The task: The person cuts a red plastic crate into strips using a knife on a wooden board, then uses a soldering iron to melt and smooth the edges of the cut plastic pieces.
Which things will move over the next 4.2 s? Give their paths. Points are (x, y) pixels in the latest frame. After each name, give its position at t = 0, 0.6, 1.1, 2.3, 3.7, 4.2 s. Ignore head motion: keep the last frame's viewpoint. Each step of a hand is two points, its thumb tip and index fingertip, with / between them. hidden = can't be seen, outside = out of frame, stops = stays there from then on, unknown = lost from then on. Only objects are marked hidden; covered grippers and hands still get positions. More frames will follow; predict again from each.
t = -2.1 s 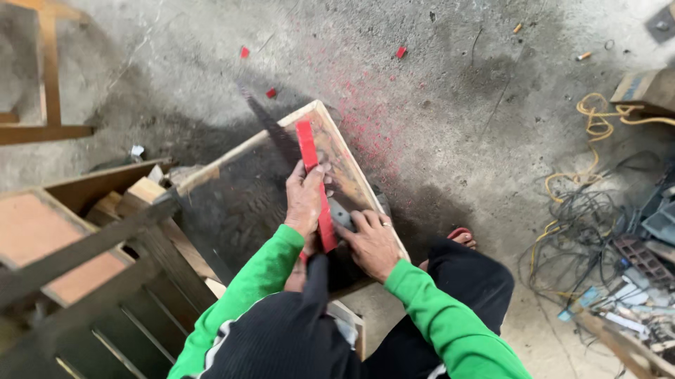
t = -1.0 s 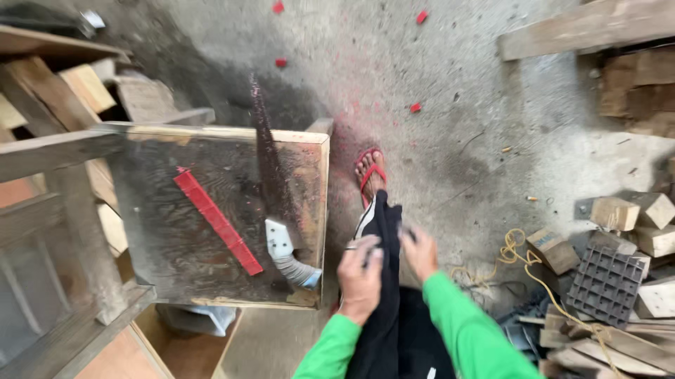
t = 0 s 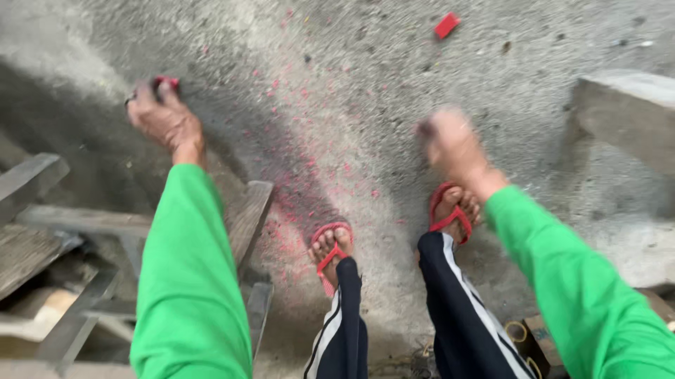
small red plastic piece: (167, 83) (232, 99) (302, 116) hidden hidden hidden
small red plastic piece: (446, 25) (448, 33) (409, 173) hidden hidden hidden
left hand: (162, 84)/(147, 80) (156, 5)/outside (299, 109)/(275, 88) unknown
right hand: (427, 128)/(421, 124) (453, 46)/(464, 39) (403, 174)/(404, 155) unknown

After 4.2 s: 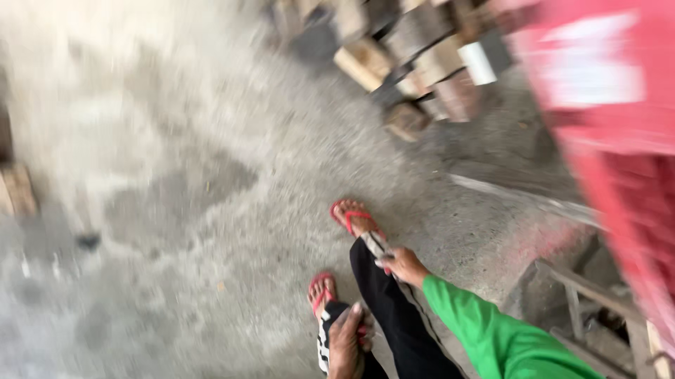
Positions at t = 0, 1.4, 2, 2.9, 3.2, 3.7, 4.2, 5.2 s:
left hand: (355, 307)/(364, 313) outside outside outside outside outside outside outside
right hand: (376, 265)/(378, 266) outside outside outside outside outside outside outside

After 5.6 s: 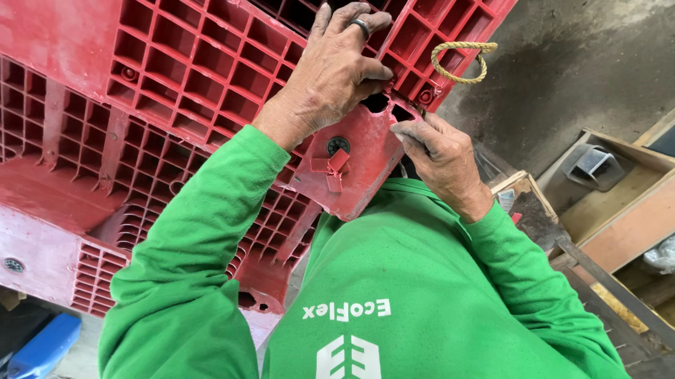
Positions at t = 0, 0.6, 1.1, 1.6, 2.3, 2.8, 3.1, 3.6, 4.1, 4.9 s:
left hand: (380, 94)/(387, 79) (375, 94)/(355, 70) (380, 81)/(361, 71) (384, 83)/(363, 52) outside outside outside (438, 79)/(425, 64) (439, 140)/(415, 127) (460, 129)/(446, 130)
right hand: (403, 139)/(397, 127) (416, 115)/(405, 86) (413, 110)/(391, 81) (428, 113)/(406, 83) unknown

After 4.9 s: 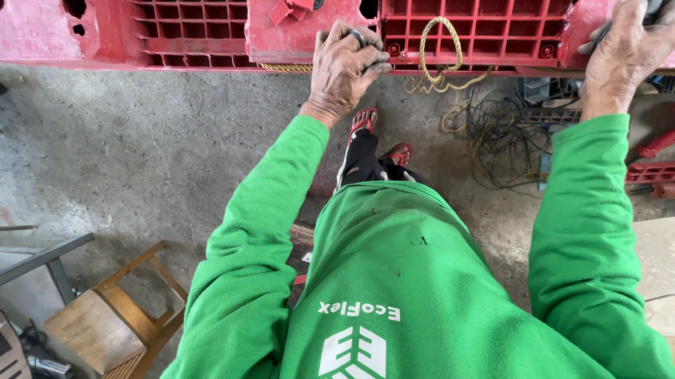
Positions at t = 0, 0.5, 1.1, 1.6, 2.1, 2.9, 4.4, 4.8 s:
soldering iron with green handle: (606, 32) (605, 30) (600, 35) (597, 34) (595, 35) (466, 111) (415, 36) (413, 29)
left hand: (392, 71)/(386, 57) (379, 35)/(377, 15) (387, 22)/(368, 12) (392, 23)/(387, 15) (392, 23)/(386, 15) (386, 8)/outside outside outside
right hand: outside/(628, 5) (634, 7)/(606, 25) (627, 3)/(610, 19) outside/(621, 13) (622, 21)/(601, 30) (463, 167)/(485, 149) (409, 112)/(431, 84) (398, 110)/(424, 83)

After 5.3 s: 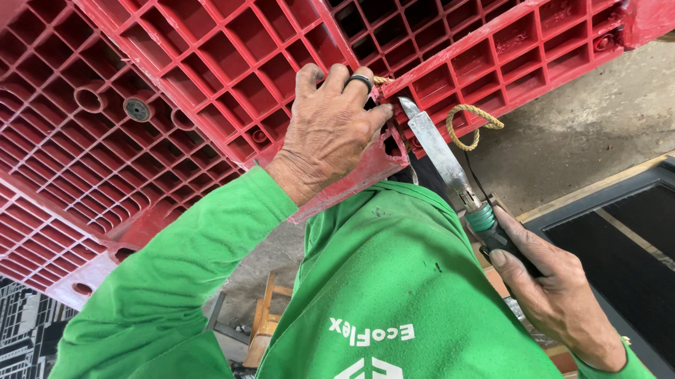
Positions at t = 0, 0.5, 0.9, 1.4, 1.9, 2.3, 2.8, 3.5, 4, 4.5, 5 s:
soldering iron with green handle: (468, 198) (464, 201) (461, 205) (464, 203) (473, 208) (471, 208) (469, 205) (476, 202) (478, 198) (481, 207) (475, 205)
left hand: (376, 116)/(386, 105) (377, 117)/(387, 106) (381, 119)/(394, 106) (378, 115)/(397, 102) (378, 117)/(393, 106) (378, 118)/(389, 110) (384, 120)/(391, 107) (394, 115)/(394, 106) (391, 110)/(392, 53) (388, 111)/(395, 88) (387, 111)/(401, 85)
right hand: (493, 257)/(496, 210) (489, 263)/(491, 211) (477, 270)/(485, 212) (484, 270)/(494, 208) (498, 270)/(500, 219) (491, 275)/(495, 217) (491, 271)/(493, 212) (501, 267)/(501, 203) (503, 264)/(503, 201) (512, 274)/(510, 214) (499, 271)/(502, 211)

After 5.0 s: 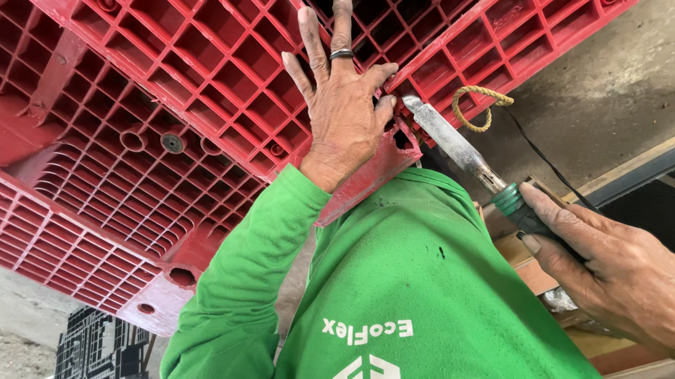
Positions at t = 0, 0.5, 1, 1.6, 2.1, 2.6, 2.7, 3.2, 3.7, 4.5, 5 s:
soldering iron with green handle: (494, 184) (486, 188) (498, 177) (502, 173) (502, 187) (493, 200) (492, 197) (490, 197) (493, 192) (510, 174) (526, 161)
left hand: (390, 106)/(398, 78) (393, 106)/(396, 77) (389, 106)/(398, 73) (392, 102)/(398, 66) (387, 103)/(406, 70) (391, 103)/(406, 70) (391, 102)/(406, 68) (392, 103)/(407, 69) (392, 101)/(406, 66) (389, 97)/(405, 69) (392, 86)/(400, 78)
right hand: (529, 248)/(524, 186) (513, 254)/(514, 195) (536, 246)/(528, 174) (549, 237)/(535, 169) (538, 251)/(536, 190) (536, 266)/(525, 202) (536, 263)/(522, 199) (536, 264)/(519, 200) (541, 251)/(524, 194) (562, 230)/(546, 164) (589, 209)/(566, 151)

